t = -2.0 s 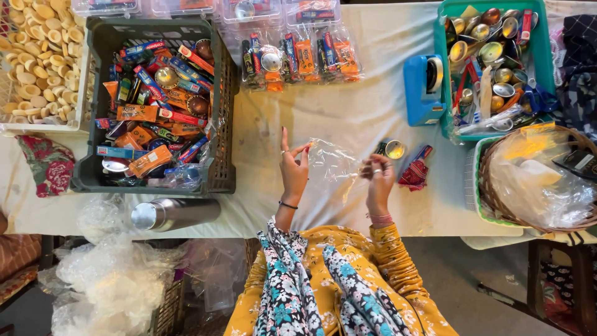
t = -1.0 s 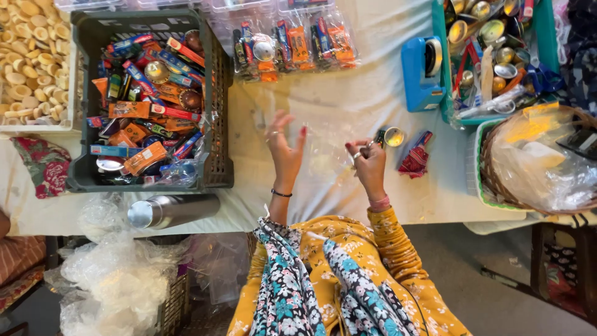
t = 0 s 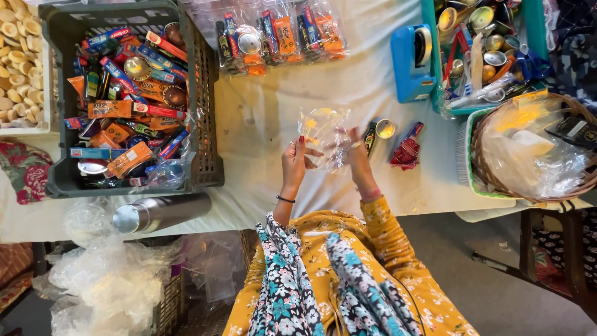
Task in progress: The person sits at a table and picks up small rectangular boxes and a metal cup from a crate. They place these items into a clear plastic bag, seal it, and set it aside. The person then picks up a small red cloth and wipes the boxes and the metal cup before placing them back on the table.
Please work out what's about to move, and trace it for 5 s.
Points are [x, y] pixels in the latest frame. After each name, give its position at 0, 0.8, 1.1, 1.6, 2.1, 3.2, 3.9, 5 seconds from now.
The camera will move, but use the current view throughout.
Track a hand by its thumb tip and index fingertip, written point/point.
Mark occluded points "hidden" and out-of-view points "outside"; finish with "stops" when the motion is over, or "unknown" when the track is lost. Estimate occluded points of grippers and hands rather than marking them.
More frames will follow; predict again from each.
clear plastic bag: [324, 138] [320, 143] [319, 158] [325, 167] [317, 165] [317, 168] [318, 171] [316, 178]
small dark green bottle: [369, 137] [369, 137] [369, 137] [369, 137] [368, 137] [351, 141] [342, 146] [311, 181]
left hand: [300, 139]/[313, 142] [303, 116]/[313, 117] [303, 129]/[312, 133] [316, 152]/[322, 149] [311, 151]/[313, 147] [313, 155]/[317, 152] [320, 158]/[324, 155] [313, 156]/[317, 147]
right hand: [362, 130]/[341, 126] [338, 146]/[331, 156] [350, 135]/[338, 136] [345, 138]/[338, 143] [358, 144]/[374, 140] [344, 141]/[360, 119] [343, 142]/[356, 123] [319, 164]/[317, 152]

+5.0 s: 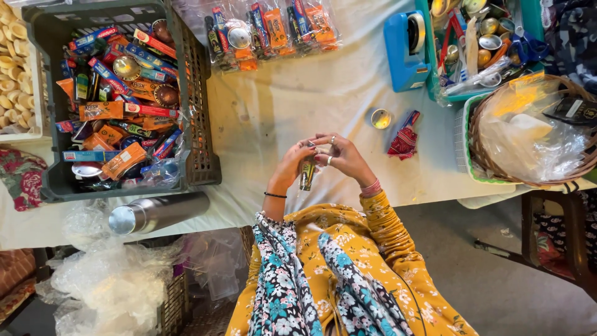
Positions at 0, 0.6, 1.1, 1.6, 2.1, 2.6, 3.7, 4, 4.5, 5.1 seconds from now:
clear plastic bag: [315, 170] [325, 160] [326, 159] [323, 140] [333, 133] [324, 142] [316, 141] [328, 148] [358, 151] [340, 137]
small dark green bottle: [307, 172] [316, 158] [306, 162] [306, 149] [323, 139] [316, 152] [300, 144] [316, 148] [349, 146] [329, 135]
small metal cup: [381, 119] [381, 119] [381, 116] [372, 104] [363, 109] [345, 129] [325, 136] [346, 141] [380, 140] [361, 125]
left hand: [311, 147]/[314, 138] [324, 164]/[322, 162] [316, 162]/[318, 158] [318, 149]/[320, 145] [333, 142]/[332, 133] [328, 147]/[328, 136] [314, 146]/[316, 137] [327, 152]/[328, 142] [360, 146]/[360, 140] [340, 129]/[335, 121]
right hand: [317, 155]/[314, 143] [333, 140]/[331, 137] [380, 110]/[385, 111] [373, 105]/[378, 92] [363, 104]/[363, 94] [339, 131]/[341, 112] [330, 138]/[333, 126] [344, 143]/[351, 133] [377, 136]/[375, 130] [354, 123]/[357, 117]

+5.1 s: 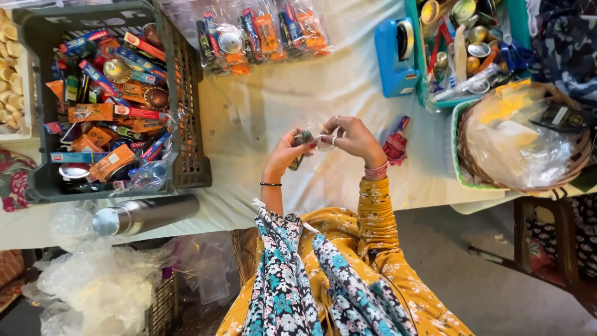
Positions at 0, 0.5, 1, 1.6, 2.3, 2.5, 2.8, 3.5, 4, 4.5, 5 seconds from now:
clear plastic bag: [313, 149] [310, 148] [312, 145] [310, 144] [310, 147] [308, 148] [308, 150] [314, 151] [314, 135] [314, 140] [313, 141]
small dark green bottle: [299, 148] [295, 146] [296, 146] [295, 147] [296, 148] [292, 146] [295, 150] [302, 151] [294, 134] stops
small metal cup: [325, 141] [313, 130] [314, 129] [315, 129] [310, 131] [306, 135] [310, 143] [314, 138] [317, 128] [318, 140] [317, 150]
left hand: [312, 142]/[308, 134] [304, 132]/[302, 123] [306, 131]/[301, 121] [300, 124]/[296, 118] [295, 124]/[302, 127] [293, 126]/[294, 123] [301, 129]/[302, 127] [292, 125]/[300, 124] [307, 141]/[305, 129] [306, 136]/[308, 129] [301, 131]/[306, 125]
right hand: [323, 137]/[326, 131] [319, 130]/[320, 123] [318, 123]/[318, 118] [316, 133]/[316, 121] [311, 133]/[308, 125] [306, 141]/[307, 129] [315, 141]/[310, 134] [328, 129]/[315, 123] [337, 105]/[330, 107] [324, 131]/[324, 126] [322, 128]/[321, 125]

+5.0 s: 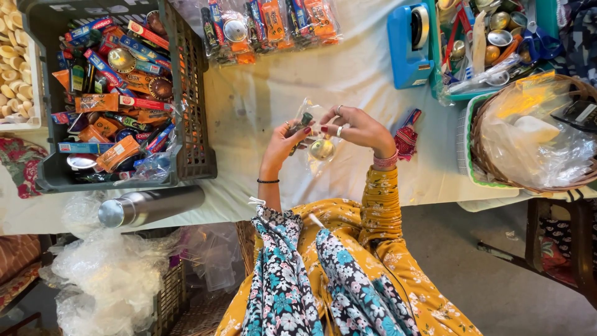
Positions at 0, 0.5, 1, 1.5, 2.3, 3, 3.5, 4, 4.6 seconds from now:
clear plastic bag: [317, 138] [313, 126] [313, 130] [315, 133] [313, 133] [310, 126] [295, 113] [304, 123] [301, 124]
small dark green bottle: [299, 132] [296, 128] [299, 130] [301, 133] [300, 134] [295, 122] [279, 123] [292, 130] [288, 130]
small metal cup: [321, 147] [323, 134] [325, 141] [327, 144] [327, 146] [324, 135] [312, 120] [320, 131] [320, 134]
blue and red toothpaste box: [412, 119] [407, 116] [358, 82] [337, 107] [329, 115] [306, 131] [291, 120] [303, 126] [297, 127]
left hand: [305, 128]/[310, 122] [305, 128]/[309, 119] [307, 133]/[310, 123] [309, 135]/[312, 124] [309, 134]/[310, 123] [307, 123]/[309, 117] [285, 113]/[287, 104] [289, 115]/[291, 109] [261, 112]/[276, 108]
right hand: [327, 125]/[326, 122] [403, 118]/[416, 104] [371, 78]/[396, 66] [343, 88]/[358, 71] [344, 101]/[348, 86] [317, 109]/[319, 103] [322, 114]/[318, 105] [323, 99]/[322, 101] [318, 104]/[315, 107]

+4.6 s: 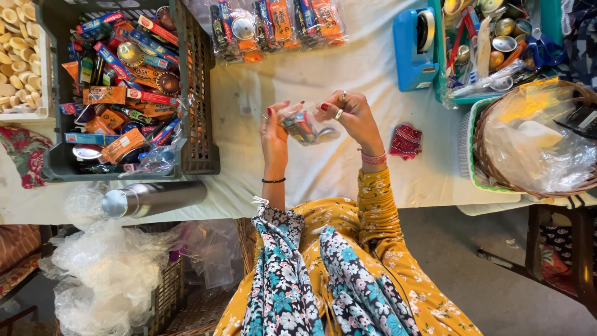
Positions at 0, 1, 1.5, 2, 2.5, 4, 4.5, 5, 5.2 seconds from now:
clear plastic bag: [308, 123] [302, 112] [304, 114] [305, 116] [304, 108] [284, 9] stops
small dark green bottle: [295, 129] [294, 131] [296, 134] [297, 134] [289, 118] [267, 9] stops
small metal cup: [326, 134] [324, 131] [325, 133] [323, 130] [317, 122] [288, 17] stops
blue and red toothpaste box: [305, 126] [301, 124] [303, 126] [304, 127] [298, 112] [274, 5] stops
left hand: [268, 110]/[283, 106] [300, 119]/[302, 107] [284, 111]/[294, 97] [280, 114]/[298, 106] [313, 127]/[298, 114] [282, 8]/outside [269, 22]/outside [288, 27]/outside [306, 12]/outside
right hand: [326, 104]/[323, 107] [335, 124]/[331, 116] [349, 130]/[335, 122] [339, 123]/[330, 119] [334, 118]/[329, 112] [364, 106]/[359, 105] stops

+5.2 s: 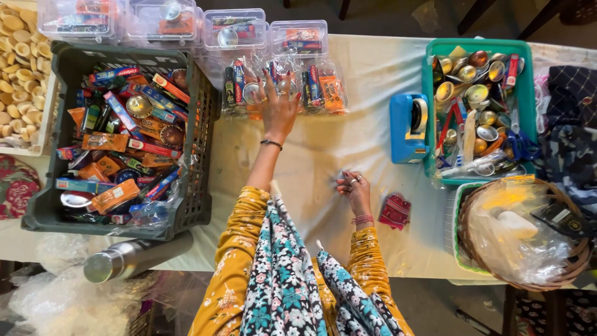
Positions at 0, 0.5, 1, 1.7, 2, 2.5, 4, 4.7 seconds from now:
left hand: [300, 95]/[290, 73] [302, 111]/[306, 91] [307, 244]/[303, 219] [158, 138]/[138, 121] [164, 149]/[160, 141] [156, 162]/[114, 152] [291, 158]/[282, 152] [154, 155]/[146, 150]
right hand: [349, 174]/[344, 173] [351, 173]/[345, 173] [345, 176]/[339, 174] [337, 180]/[334, 180] stops

